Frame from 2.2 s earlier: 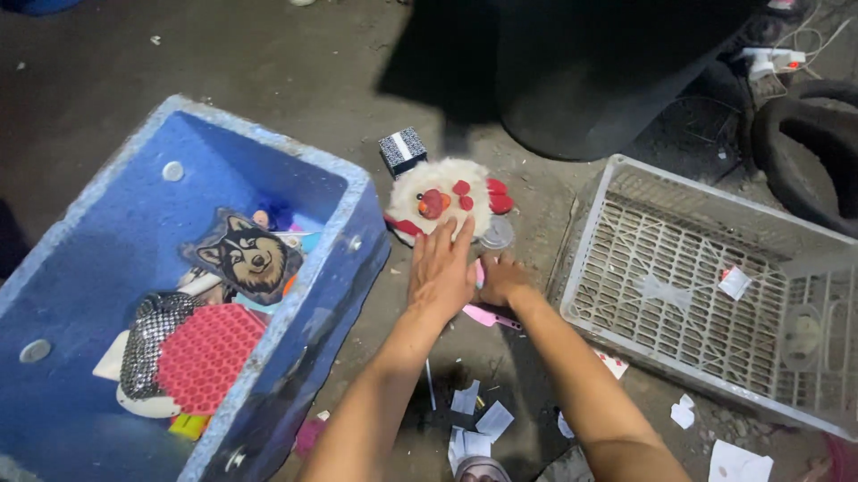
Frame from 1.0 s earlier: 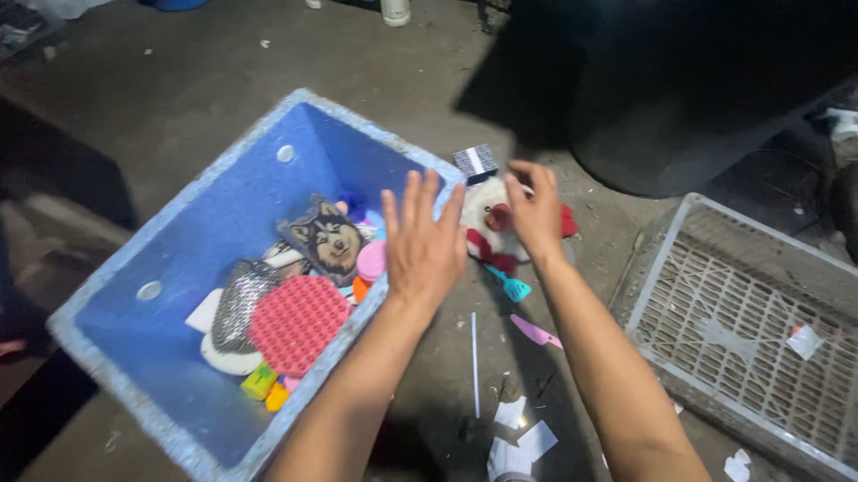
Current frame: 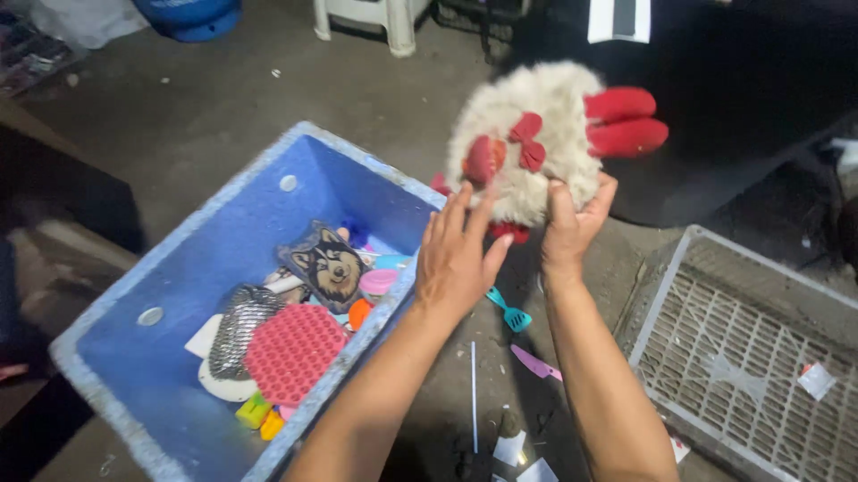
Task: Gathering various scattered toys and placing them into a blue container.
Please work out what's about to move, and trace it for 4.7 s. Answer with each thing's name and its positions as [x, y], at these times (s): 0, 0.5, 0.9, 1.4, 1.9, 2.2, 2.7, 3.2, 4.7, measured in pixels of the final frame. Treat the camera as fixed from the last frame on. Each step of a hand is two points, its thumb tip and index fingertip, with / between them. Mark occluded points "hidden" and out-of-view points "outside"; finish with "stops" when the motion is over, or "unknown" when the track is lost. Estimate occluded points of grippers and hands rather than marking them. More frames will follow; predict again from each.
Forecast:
white and red plush chicken: [527, 145] [348, 227] stops
clear round plastic lid: [556, 284] [556, 284] [556, 284] [554, 283] [539, 246] [510, 189] [346, 304] stops
teal toy spatula: [511, 313] [511, 313] [511, 313] [511, 313] [511, 313] [511, 313] [511, 313] [506, 313] [319, 306]
left hand: [502, 240]/[486, 186] [348, 222]/[306, 201] [484, 277]/[479, 229] [512, 306]/[516, 272] [519, 277]/[530, 238] [474, 247]/[459, 196] [489, 287]/[496, 239] [496, 332]/[503, 284] [479, 314]/[485, 266]
right hand: [558, 184]/[580, 174] [378, 204]/[397, 170] [530, 234]/[530, 229] [556, 290]/[567, 282] [546, 247]/[565, 238] [505, 195]/[526, 168] [515, 258]/[516, 256] [514, 337]/[530, 316] [523, 292]/[525, 289]

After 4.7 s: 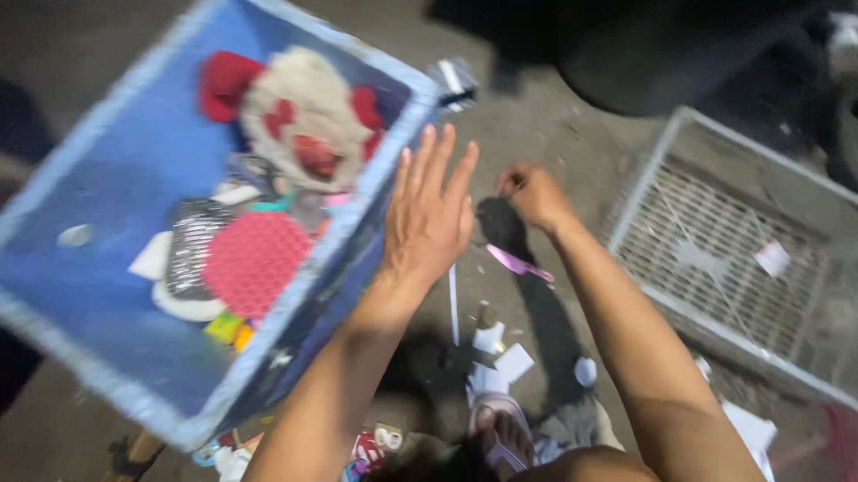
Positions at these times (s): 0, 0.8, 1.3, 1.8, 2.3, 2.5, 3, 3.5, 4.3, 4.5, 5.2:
pink toy knife: [517, 264] [507, 164] [398, 187] [270, 214] [270, 214] [270, 214] hidden hidden hidden hidden hidden
small black and white patterned box: [452, 84] [452, 84] [452, 84] [452, 84] [451, 86] [482, 98] outside [256, 185] stops
black glove with red cuff: hidden hidden hidden hidden [419, 129] [419, 129] hidden hidden [425, 165] [456, 135] [392, 113]
left hand: [460, 199]/[466, 142] [480, 211]/[484, 156] [285, 141]/[225, 60] [473, 166]/[478, 124] [453, 212]/[447, 179] [474, 187]/[473, 152] [386, 110]/[348, 15] [473, 187]/[478, 123] [446, 209]/[443, 165] [450, 203]/[445, 156] [323, 125]/[281, 41]
right hand: [503, 182]/[504, 180] [516, 171]/[520, 170] [359, 86]/[358, 73] [481, 119]/[479, 109] [461, 112]/[462, 86] [495, 101]/[499, 79] [407, 24]/outside [479, 85]/[473, 81] [429, 144]/[431, 146] [466, 111]/[467, 110] [343, 116]/[347, 95]

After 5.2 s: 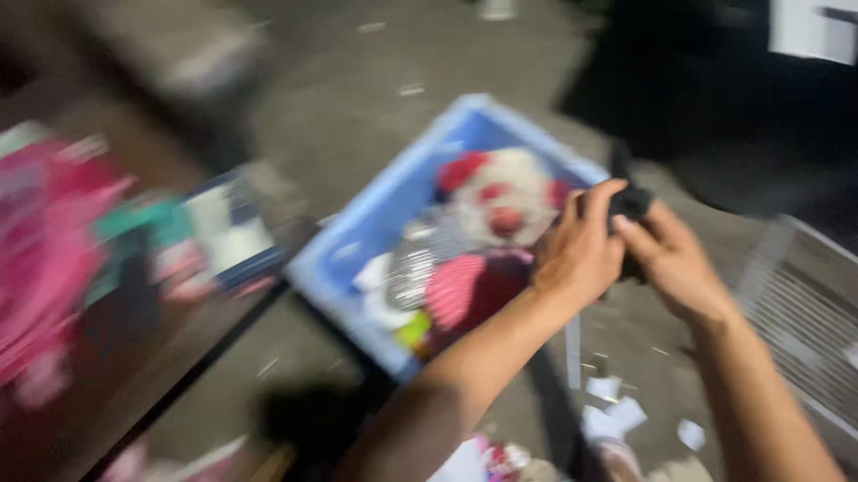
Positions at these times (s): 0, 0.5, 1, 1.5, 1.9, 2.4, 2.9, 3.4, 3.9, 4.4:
black glove with red cuff: [629, 221] [191, 197] [134, 257] stops
small light blue duck-shaped toy: hidden hidden hidden hidden hidden hidden hidden outside [341, 446] [339, 447]
left hand: [616, 231]/[609, 185] [102, 213]/[61, 191] [422, 295]/[422, 253] [460, 321]/[466, 284] [475, 327]/[483, 299] [463, 351]/[467, 321] [467, 382]/[467, 343] [399, 453]/[418, 437] [332, 451]/[349, 426] [361, 435]/[370, 424]
right hand: [619, 225]/[610, 209] [175, 228]/[171, 203] [445, 308]/[455, 283] [458, 328]/[473, 302] [465, 333]/[480, 313] [468, 355]/[479, 321] [476, 355]/[474, 327] [456, 438]/[484, 426] [348, 456]/[360, 441] [357, 428]/[378, 419]

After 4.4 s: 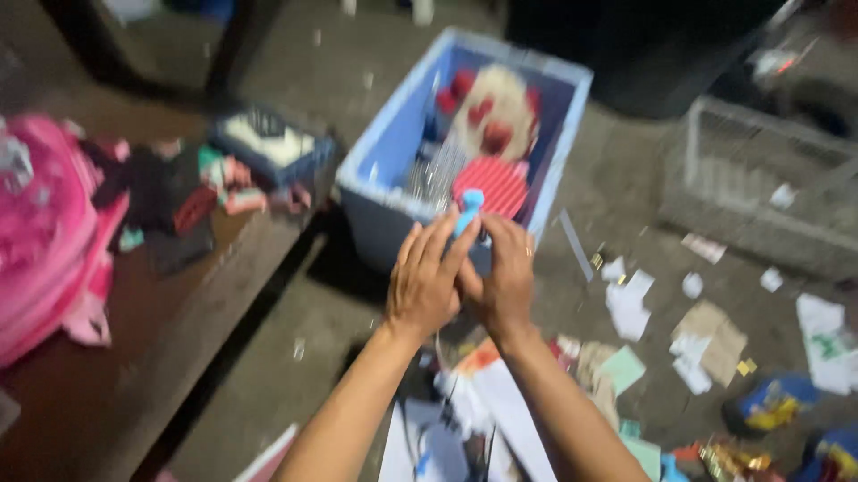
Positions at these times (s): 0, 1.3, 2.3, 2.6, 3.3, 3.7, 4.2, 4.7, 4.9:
small light blue duck-shaped toy: [469, 209] hidden [493, 196] stops
blue and white toy stethoscope: [432, 455] [442, 472] [588, 59] [602, 10] [498, 169] [489, 183] stops
white sheet of paper: [509, 422] [509, 422] [509, 422] [509, 422] [509, 422] [509, 422] [558, 426] [590, 366] [609, 350]
left hand: [458, 267]/[473, 226] [432, 448]/[432, 417] [475, 235]/[449, 173] [486, 178]/[477, 164] [430, 193]/[405, 155] [499, 249]/[495, 219] [503, 342]/[518, 304] [520, 417]/[542, 373] [540, 414]/[554, 376]
right hand: [455, 254]/[480, 218] [460, 432]/[450, 417] [678, 29]/[703, 3] outside [538, 186]/[552, 175] [567, 261]/[560, 248] [514, 398]/[531, 352] [605, 378]/[605, 340] [621, 363]/[632, 330]

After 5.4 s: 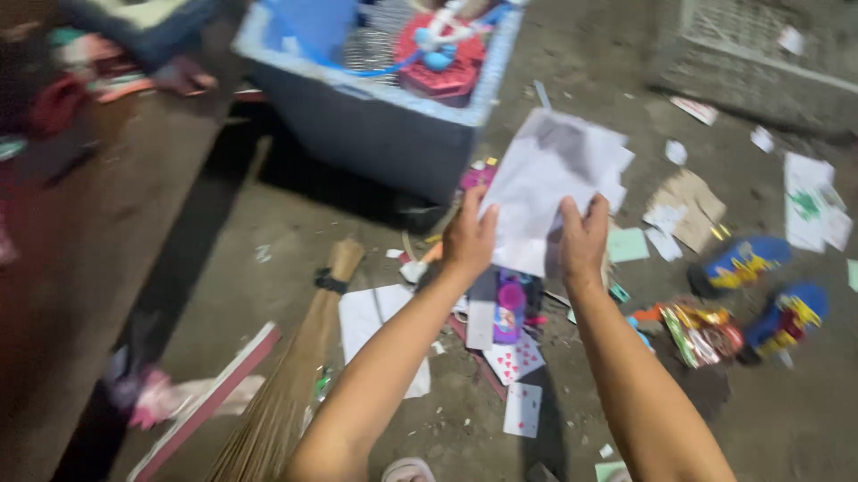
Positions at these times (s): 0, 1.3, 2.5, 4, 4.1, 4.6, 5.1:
small blue plastic toy piece: hidden [569, 269] [543, 56] hidden hidden hidden hidden
small red-orange toy piece: [646, 315] [646, 315] hidden [545, 172] [538, 133] hidden hidden
left hand: [493, 209]/[484, 190] [464, 199]/[478, 144] [528, 141]/[531, 77] [550, 203]/[563, 160] [542, 171]/[559, 123] [443, 117]/[440, 42] [495, 264]/[491, 214]
right hand: [565, 204]/[577, 193] [545, 223]/[529, 204] [538, 106]/[535, 87] [561, 183]/[563, 173] [553, 148]/[552, 134] [484, 93]/[482, 36] [540, 227]/[534, 218]

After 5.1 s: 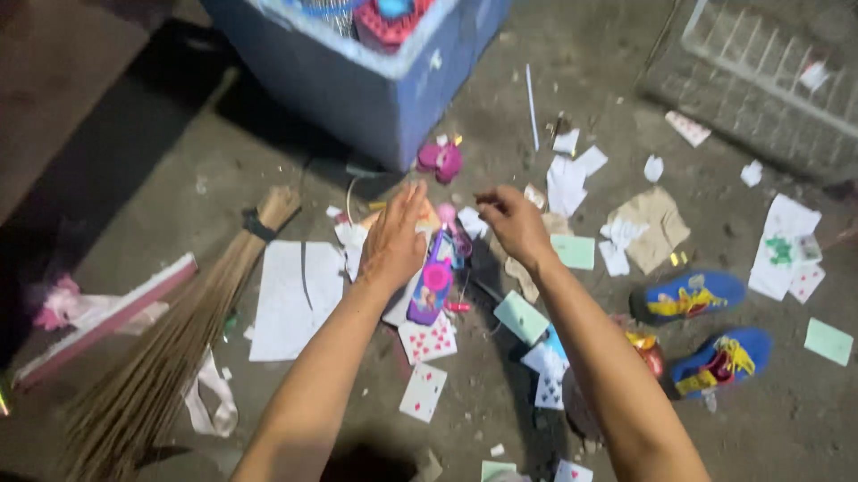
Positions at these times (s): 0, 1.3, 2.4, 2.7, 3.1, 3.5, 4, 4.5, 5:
blue foam container: [362, 60] [362, 60] [362, 60] [421, 49] [491, 52] [400, 43] [359, 24] [371, 10] [377, 9]
blue and white toy stethoscope: outside outside outside outside outside outside outside outside [380, 8]
purple and pink toy phone: [433, 280] outside outside stops
left hand: [420, 237]/[421, 182] [378, 69]/outside [348, 169]/[331, 124] [322, 150]/[316, 109] [348, 105]/[349, 51] [401, 170]/[384, 127] [327, 151]/[324, 109] [433, 149]/[418, 107] [327, 85]/[329, 65]
right hand: [481, 210]/[478, 199] outside [383, 132]/[395, 60] [457, 137]/[462, 92] [475, 130]/[491, 82] [489, 86]/[494, 46] [412, 78]/[446, 23] outside [397, 43]/[409, 23]

